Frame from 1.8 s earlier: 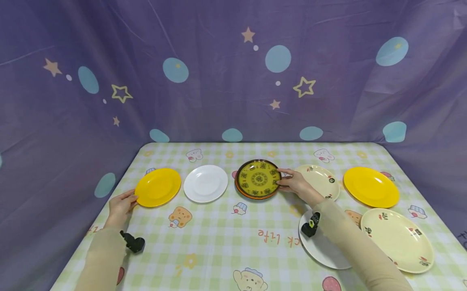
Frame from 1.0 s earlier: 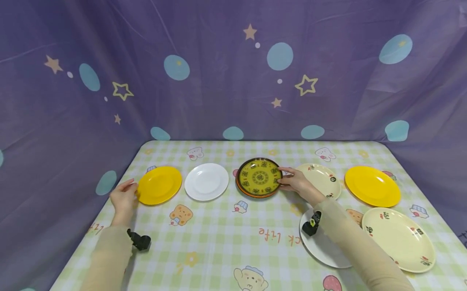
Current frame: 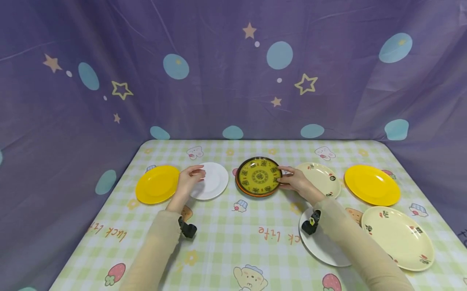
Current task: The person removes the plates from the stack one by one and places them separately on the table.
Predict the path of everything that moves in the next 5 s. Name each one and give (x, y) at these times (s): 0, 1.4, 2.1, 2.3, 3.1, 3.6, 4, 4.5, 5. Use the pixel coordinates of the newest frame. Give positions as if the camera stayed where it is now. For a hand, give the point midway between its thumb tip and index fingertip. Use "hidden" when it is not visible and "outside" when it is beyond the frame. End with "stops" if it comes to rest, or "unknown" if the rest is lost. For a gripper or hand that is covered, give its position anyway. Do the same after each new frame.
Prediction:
olive-yellow patterned plate with brown rim: (259, 175) (259, 175) (259, 175) (259, 176) (258, 176) (256, 176) (253, 176) (249, 177) (240, 180)
left hand: (198, 169) (233, 174) (233, 175) (233, 174) (232, 173) (230, 173) (227, 173) (223, 174) (213, 177)

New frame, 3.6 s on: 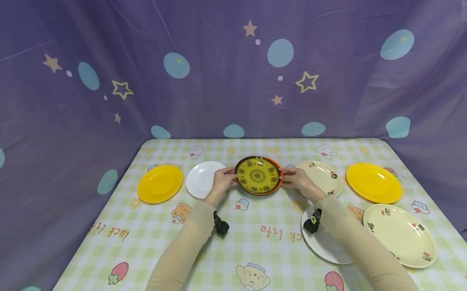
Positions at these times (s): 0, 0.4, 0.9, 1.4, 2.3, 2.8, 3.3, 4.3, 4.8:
olive-yellow patterned plate with brown rim: (258, 175) (254, 174) (250, 176) (241, 179) (225, 184) (212, 186) (202, 192) (180, 211) (168, 220)
left hand: (232, 172) (228, 172) (224, 173) (215, 177) (197, 180) (184, 183) (173, 188) (152, 201) (143, 207)

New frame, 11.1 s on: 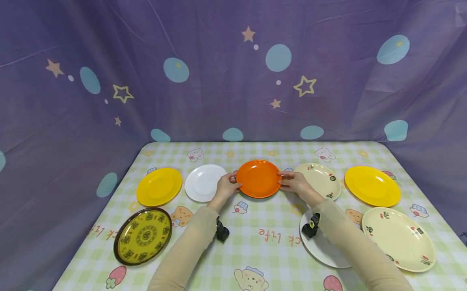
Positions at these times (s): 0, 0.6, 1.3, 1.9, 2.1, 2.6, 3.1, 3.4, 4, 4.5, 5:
orange plate: (258, 179) (258, 179) (256, 180) (253, 180) (251, 180) (249, 183) (246, 188) (242, 191) (233, 199) (224, 208) (214, 218)
left hand: (234, 179) (233, 179) (232, 179) (227, 177) (225, 177) (222, 179) (219, 181) (216, 183) (207, 187) (199, 192) (193, 198)

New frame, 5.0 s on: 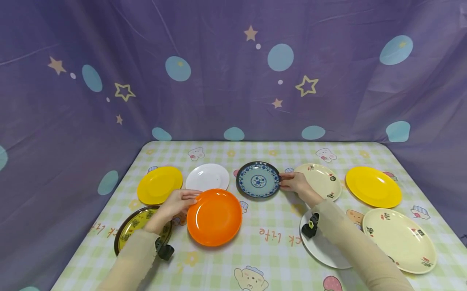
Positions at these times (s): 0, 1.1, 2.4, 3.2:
orange plate: (215, 217) (203, 230) stops
left hand: (193, 197) (187, 205) (189, 206) unknown

